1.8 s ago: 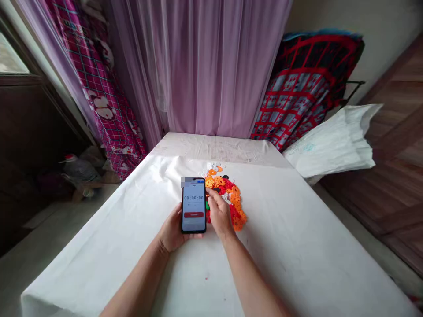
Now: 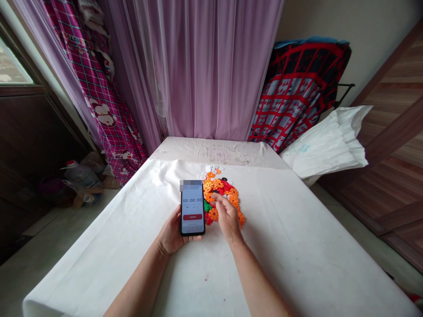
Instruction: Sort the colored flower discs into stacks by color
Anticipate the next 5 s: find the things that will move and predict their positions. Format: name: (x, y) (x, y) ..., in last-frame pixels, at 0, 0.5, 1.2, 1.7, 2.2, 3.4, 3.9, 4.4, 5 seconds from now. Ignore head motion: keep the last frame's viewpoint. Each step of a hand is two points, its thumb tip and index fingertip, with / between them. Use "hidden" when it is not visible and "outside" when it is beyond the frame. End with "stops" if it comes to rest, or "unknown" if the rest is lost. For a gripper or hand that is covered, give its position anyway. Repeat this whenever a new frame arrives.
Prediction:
smartphone: (192, 209) (172, 203) (151, 209) (152, 208) (152, 209) (137, 209) (113, 219) (111, 225) (107, 234)
left hand: (183, 207)/(199, 208) (163, 204)/(181, 201) (140, 211)/(157, 206) (139, 211)/(157, 205) (140, 211)/(157, 206) (125, 208)/(140, 206) (121, 230)/(111, 230) unknown
right hand: (216, 202)/(211, 195) (267, 214)/(260, 208) (264, 218)/(257, 213) (265, 218)/(257, 213) (265, 218)/(258, 214) (264, 218)/(257, 214) (264, 218)/(255, 213) (222, 198)/(224, 188) (227, 212)/(226, 198)

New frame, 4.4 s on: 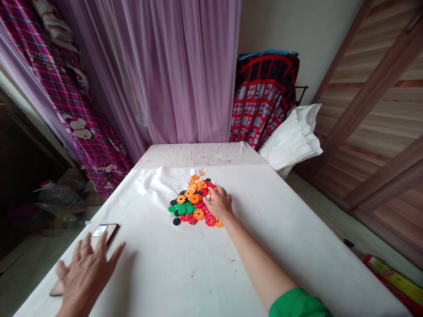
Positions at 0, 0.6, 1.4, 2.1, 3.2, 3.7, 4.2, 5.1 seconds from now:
black flower disc: (176, 221) (175, 222) (173, 224) (166, 219) stops
right hand: (206, 199)/(207, 189) (212, 212)/(210, 198) (212, 219)/(209, 205) (222, 215)/(219, 208) (224, 212)/(222, 209) (223, 208)/(220, 207) (208, 205)/(206, 200) (222, 206)/(222, 194)

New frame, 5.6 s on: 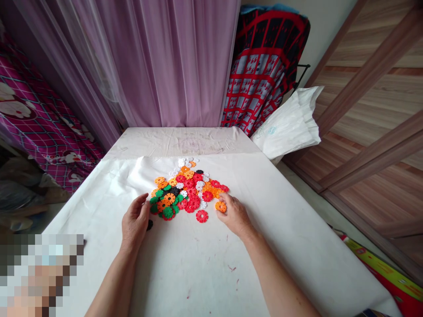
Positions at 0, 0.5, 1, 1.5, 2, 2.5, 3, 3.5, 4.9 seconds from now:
right hand: (221, 210)/(218, 197) (221, 211)/(218, 199) (221, 198)/(223, 191) (223, 209)/(221, 200) (221, 213)/(216, 203) (220, 203)/(217, 196) (220, 196)/(218, 187) (224, 212)/(217, 206) (221, 198)/(216, 189)

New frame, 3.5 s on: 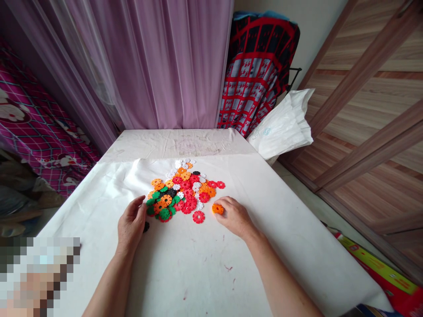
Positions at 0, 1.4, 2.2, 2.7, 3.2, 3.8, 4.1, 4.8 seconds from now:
stack of orange flower discs: (217, 209) (218, 210) (217, 212) (220, 206) (221, 200) stops
left hand: (146, 204)/(145, 198) (146, 204)/(145, 198) (146, 204)/(145, 198) (146, 204)/(145, 198) (146, 204)/(145, 198) (146, 204)/(145, 198) (145, 204)/(145, 198) (135, 208)/(136, 199)
right hand: (220, 213)/(213, 206) (217, 198)/(213, 189) (217, 215)/(208, 208) (219, 209)/(211, 202) (219, 203)/(214, 195) (208, 210)/(207, 206) (200, 223)/(199, 221) (190, 209)/(190, 203)

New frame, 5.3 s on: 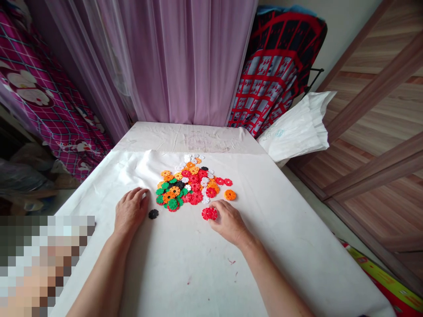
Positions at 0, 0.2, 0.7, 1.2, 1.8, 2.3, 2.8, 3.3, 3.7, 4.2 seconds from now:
stack of red flower discs: (210, 213) (208, 213) (212, 207) (211, 207) (211, 207) (211, 206) (211, 206) (232, 173) (225, 171) (225, 172)
right hand: (213, 219)/(209, 210) (209, 217)/(206, 209) (212, 211)/(209, 204) (214, 195)/(211, 192) (208, 194)/(207, 188) (209, 210)/(207, 199) (210, 210)/(207, 200) (230, 177)/(230, 169) (223, 175)/(222, 169) (227, 186)/(227, 180)

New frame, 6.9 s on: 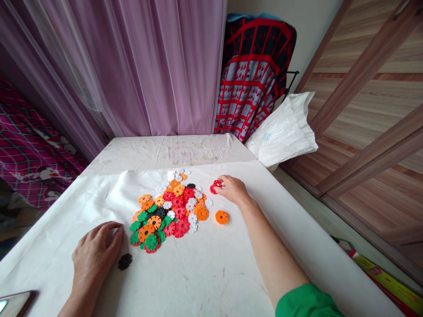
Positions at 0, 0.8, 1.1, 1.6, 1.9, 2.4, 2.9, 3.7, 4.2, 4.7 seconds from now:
stack of orange flower discs: (222, 217) (222, 217) (222, 217) (222, 217) (222, 217) (222, 216) (222, 215) (227, 202) stops
white flower disc: (209, 203) (209, 203) (209, 203) (209, 202) (211, 199) (205, 235) (205, 235) (204, 235) (213, 223) hidden
right hand: (215, 189)/(216, 183) (214, 192)/(213, 185) (214, 192)/(212, 184) (209, 206)/(207, 201) (210, 205)/(209, 199) (211, 234)/(209, 232) (223, 220)/(216, 204) (208, 230)/(208, 226) (209, 225)/(206, 219) (196, 221)/(192, 217)

